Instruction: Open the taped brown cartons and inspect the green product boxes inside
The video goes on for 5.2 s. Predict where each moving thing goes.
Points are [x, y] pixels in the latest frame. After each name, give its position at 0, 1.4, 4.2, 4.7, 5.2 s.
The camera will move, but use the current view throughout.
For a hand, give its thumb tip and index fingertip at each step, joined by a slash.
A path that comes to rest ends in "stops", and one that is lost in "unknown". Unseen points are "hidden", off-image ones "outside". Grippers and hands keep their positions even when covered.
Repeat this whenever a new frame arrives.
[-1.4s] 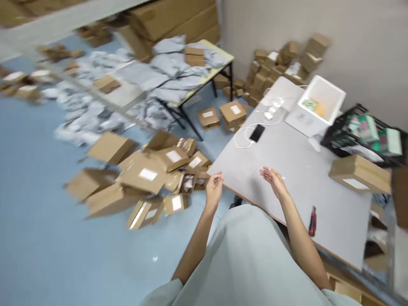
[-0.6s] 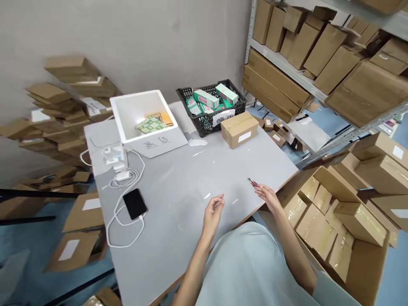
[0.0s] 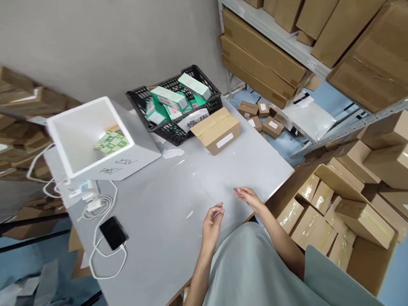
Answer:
brown carton with shiny yellow tape: [365, 222] [365, 222] [213, 199] [207, 199] [207, 199]
left hand: [223, 210]/[222, 213] [299, 282]/[287, 273] [189, 198]/[185, 189] [263, 220]/[264, 211] [298, 234]/[296, 228]
right hand: [237, 190]/[236, 191] [327, 289]/[321, 284] [216, 255]/[217, 231] [291, 237]/[289, 229] [311, 246]/[309, 243]

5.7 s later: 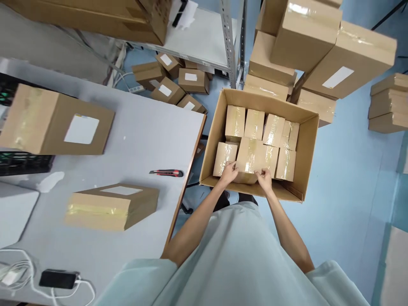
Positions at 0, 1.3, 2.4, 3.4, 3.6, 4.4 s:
larger taped brown carton: [249, 159] hidden [102, 202] stops
taped brown carton: [225, 159] [225, 159] [232, 154] outside outside [114, 259]
right hand: [254, 171]/[258, 170] [140, 209]/[139, 200] [241, 173]/[244, 170] [67, 255]/[93, 225] [112, 223]/[130, 204] [261, 167]/[273, 162]

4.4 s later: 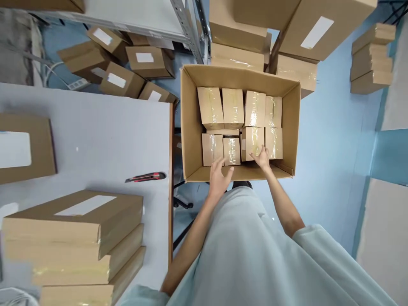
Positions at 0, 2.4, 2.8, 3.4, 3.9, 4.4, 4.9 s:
taped brown carton with white label: [24, 148] [24, 148] [24, 148] [24, 148] [24, 148] outside [43, 141]
brown carton with shiny yellow tape: [86, 267] [86, 267] [47, 282] outside outside outside outside
larger taped brown carton: [73, 224] [73, 224] [18, 250] outside outside stops
taped brown carton: [89, 292] outside outside outside outside stops
small taped brown carton: [253, 143] outside outside outside outside outside outside
left hand: [229, 167]/[225, 158] outside [76, 296]/outside [39, 291]/outside outside [56, 224]/[34, 218] [30, 189]/[21, 184]
right hand: [248, 152]/[260, 145] [28, 234]/outside [64, 234]/[26, 208] [40, 239]/[3, 212] outside [20, 179]/outside outside/[22, 111]

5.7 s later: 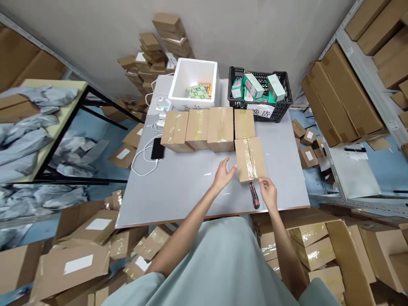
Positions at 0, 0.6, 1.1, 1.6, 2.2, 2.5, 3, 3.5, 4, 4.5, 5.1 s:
taped brown carton with white label: [251, 159] [225, 171] [206, 178] [201, 191] [202, 184] [203, 183] [205, 183] [204, 183] [202, 183] [201, 193] [203, 194]
left hand: [237, 167]/[231, 158] [212, 178]/[211, 172] [186, 200]/[187, 193] [181, 200]/[183, 192] [183, 196]/[186, 192] [184, 200]/[187, 199] [195, 187]/[188, 180] [194, 188]/[190, 181] [191, 193]/[190, 190] [181, 191]/[181, 186] [179, 197]/[186, 197]
right hand: [262, 177]/[262, 181] [224, 194]/[228, 188] [235, 178]/[240, 171] [229, 191]/[232, 182] [229, 192]/[231, 190] [228, 197]/[231, 196] [229, 196]/[232, 196] [229, 196]/[232, 197] [226, 198]/[230, 197] [228, 191]/[232, 183] [231, 196]/[232, 196]

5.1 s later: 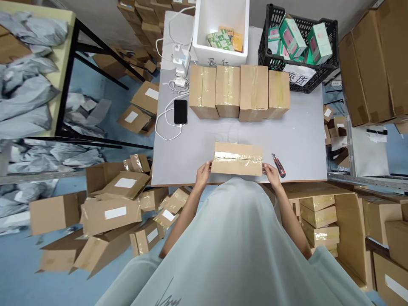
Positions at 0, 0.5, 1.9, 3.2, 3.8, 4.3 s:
taped brown carton with white label: [237, 159] [237, 153] [239, 152] [252, 145] [247, 149] [242, 149]
left hand: [211, 160]/[215, 162] [218, 167]/[218, 161] [219, 162]/[218, 159] [228, 147]/[228, 149] [235, 158]/[223, 148] [224, 158]/[222, 162]
right hand: [262, 164]/[259, 164] [256, 169]/[256, 166] [260, 160]/[256, 159] [279, 144]/[277, 147] [263, 145]/[260, 141] [247, 135]/[250, 131]

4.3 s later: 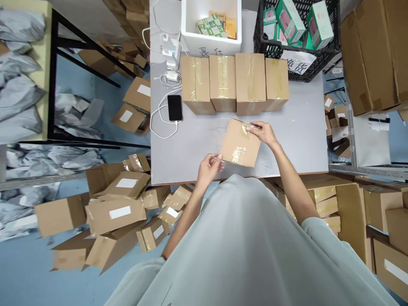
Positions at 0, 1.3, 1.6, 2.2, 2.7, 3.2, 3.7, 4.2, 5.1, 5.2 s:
taped brown carton with white label: [240, 144] [226, 151] [227, 151] [230, 151] [238, 149] [236, 147] [239, 151] [251, 149] [233, 151] [233, 153]
left hand: [222, 154]/[221, 158] [200, 153]/[203, 153] [202, 154]/[203, 153] [207, 150]/[210, 155] [216, 150]/[218, 154] [222, 150]/[219, 147] [226, 153]/[223, 152] [233, 148]/[233, 154] [211, 156]/[210, 151] [210, 159]/[210, 154]
right hand: [245, 129]/[248, 125] [246, 155]/[246, 145] [251, 152]/[249, 147] [253, 153]/[251, 148] [259, 151]/[259, 144] [250, 156]/[250, 144] [245, 158]/[252, 148] [265, 153]/[271, 140] [255, 156]/[252, 156] [254, 158]/[251, 157]

